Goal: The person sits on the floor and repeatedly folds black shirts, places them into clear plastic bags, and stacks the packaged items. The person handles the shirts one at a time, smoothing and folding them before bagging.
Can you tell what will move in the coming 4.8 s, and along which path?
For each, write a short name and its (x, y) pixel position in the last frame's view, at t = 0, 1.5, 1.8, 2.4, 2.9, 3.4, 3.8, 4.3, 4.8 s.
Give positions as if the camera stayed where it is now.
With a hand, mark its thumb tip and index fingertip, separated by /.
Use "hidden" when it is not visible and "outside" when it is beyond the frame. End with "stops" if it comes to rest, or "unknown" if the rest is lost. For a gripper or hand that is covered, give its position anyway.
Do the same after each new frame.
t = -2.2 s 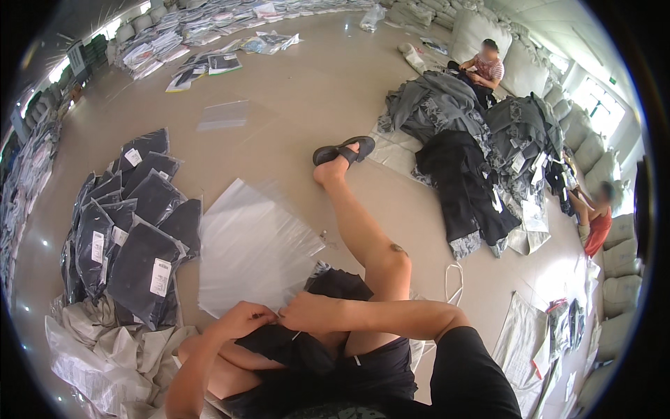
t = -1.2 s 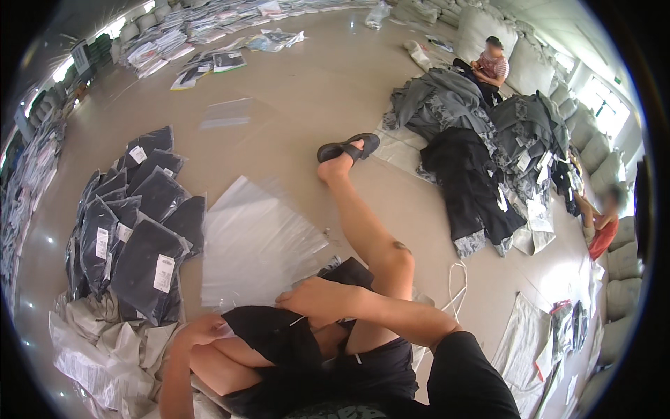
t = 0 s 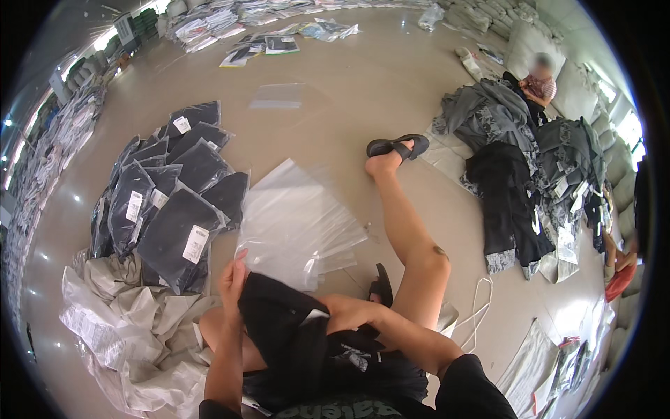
folded black shirt: (285, 323) (310, 270) (311, 248) (299, 233) (300, 241) (302, 237) (303, 237) (296, 232) (297, 233)
clear plastic bag: (274, 257) (308, 233) (313, 238) (304, 235) (302, 244) (303, 240) (304, 239) (296, 234) (297, 236)
left hand: (240, 262)/(248, 252) (280, 288)/(279, 283) (291, 309)/(287, 303) (299, 298)/(294, 295) (309, 298)/(299, 292) (292, 294)/(292, 287) (305, 294)/(307, 288) (289, 283)/(289, 276) (334, 283)/(334, 281)
right hand: (322, 337)/(298, 316) (316, 256)/(310, 258) (308, 247)/(319, 239) (294, 237)/(328, 208) (299, 281)/(289, 264) (315, 267)/(321, 241) (349, 278)/(347, 269) (343, 272)/(341, 269) (341, 273)/(341, 271)

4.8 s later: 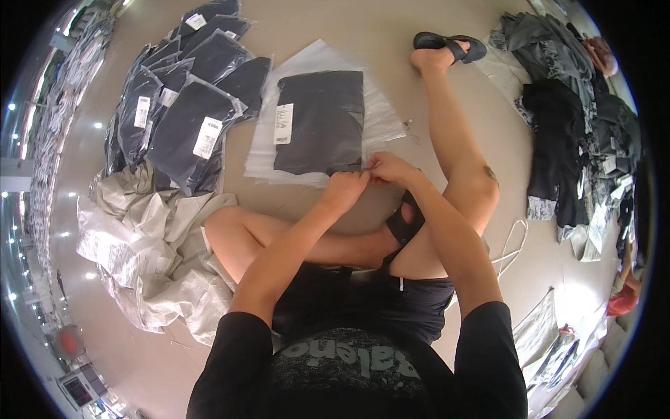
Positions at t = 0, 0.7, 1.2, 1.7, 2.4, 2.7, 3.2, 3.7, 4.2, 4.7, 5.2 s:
folded black shirt: (320, 122) (323, 126) (327, 122) (137, 82) (130, 115) stops
clear plastic bag: (320, 125) (323, 130) (327, 125) (142, 81) (130, 115) stops
stack of clear plastic bags: (267, 126) (267, 126) (267, 126) (267, 126) (324, 112) (330, 115) (324, 117) (320, 115) (313, 120) (322, 103) (347, 128)
left hand: (360, 184)/(360, 182) (290, 136)/(277, 136) (309, 119)/(307, 117) (155, 110)/(160, 108) (321, 134)/(328, 125) (314, 158)/(316, 144) (348, 160)/(342, 143) (323, 134)/(329, 128) (279, 172)/(296, 151) (301, 148)/(301, 139) (317, 155)/(318, 146)
right hand: (369, 173)/(369, 171) (346, 136)/(348, 113) (323, 139)/(329, 114) (517, 161)/(511, 160) (475, 242)/(470, 239) (473, 240)/(469, 239) (477, 235)/(471, 233) (477, 236)/(471, 234) (477, 237)/(472, 233) (473, 238)/(468, 237) (481, 337)/(492, 335)

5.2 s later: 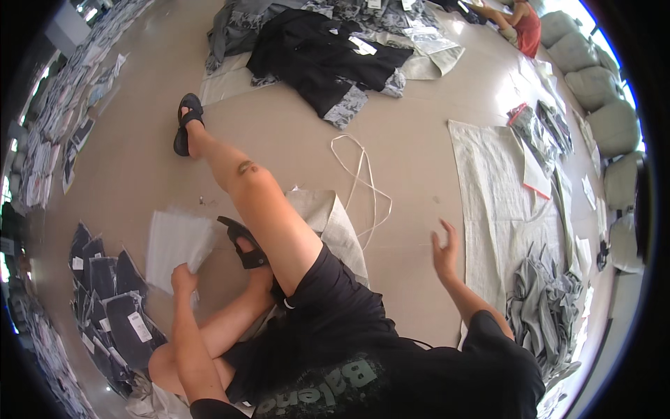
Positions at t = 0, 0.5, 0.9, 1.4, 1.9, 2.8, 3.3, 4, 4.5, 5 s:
stack of clear plastic bags: (178, 247) (157, 239) (142, 232) (123, 182) (135, 100) (148, 122) (194, 155) (183, 175) stops
black shirt with patterned cuffs: (319, 58) (319, 58) (319, 58) (319, 58) (319, 58) (319, 58) (319, 58) (194, 1) (98, 99) (108, 79)
left hand: (193, 275)/(189, 269) (149, 254)/(143, 250) (119, 246)/(117, 239) (86, 165)/(89, 156) (96, 107)/(96, 100) (109, 127)/(109, 125) (197, 203)/(196, 195) (190, 191)/(182, 181) (129, 140)/(119, 148) (69, 161)/(66, 156)
right hand: (435, 234)/(442, 221) (471, 281)/(488, 279) (469, 281)/(487, 279) (468, 290)/(486, 286) (469, 285)/(487, 283) (475, 284)/(489, 282) (355, 107)/(354, 108) outside unknown

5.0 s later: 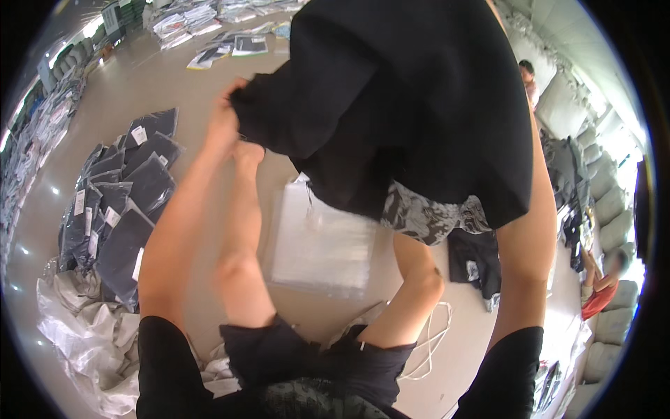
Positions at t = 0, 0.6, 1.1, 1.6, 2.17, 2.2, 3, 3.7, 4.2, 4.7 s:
black shirt with patterned cuffs: (403, 110) (270, 223) (274, 216) (269, 216) (268, 215) (268, 215) (257, 219) (250, 188) (254, 191) (257, 203)
left hand: (259, 92)/(263, 84) (225, 281)/(240, 288) (244, 237)/(240, 238) (250, 221)/(247, 219) (255, 214)/(247, 211) (253, 213)/(247, 211) (211, 239)/(206, 228) (197, 183)/(211, 186) (213, 190)/(228, 195) (200, 201)/(209, 200)
right hand: outside (309, 262)/(307, 253) (292, 240)/(294, 240) (465, 345)/(464, 347) (379, 250)/(376, 251) (365, 244)/(362, 245) (277, 267)/(283, 252) (307, 197)/(304, 190) (261, 240)/(263, 227) (374, 308)/(362, 301)

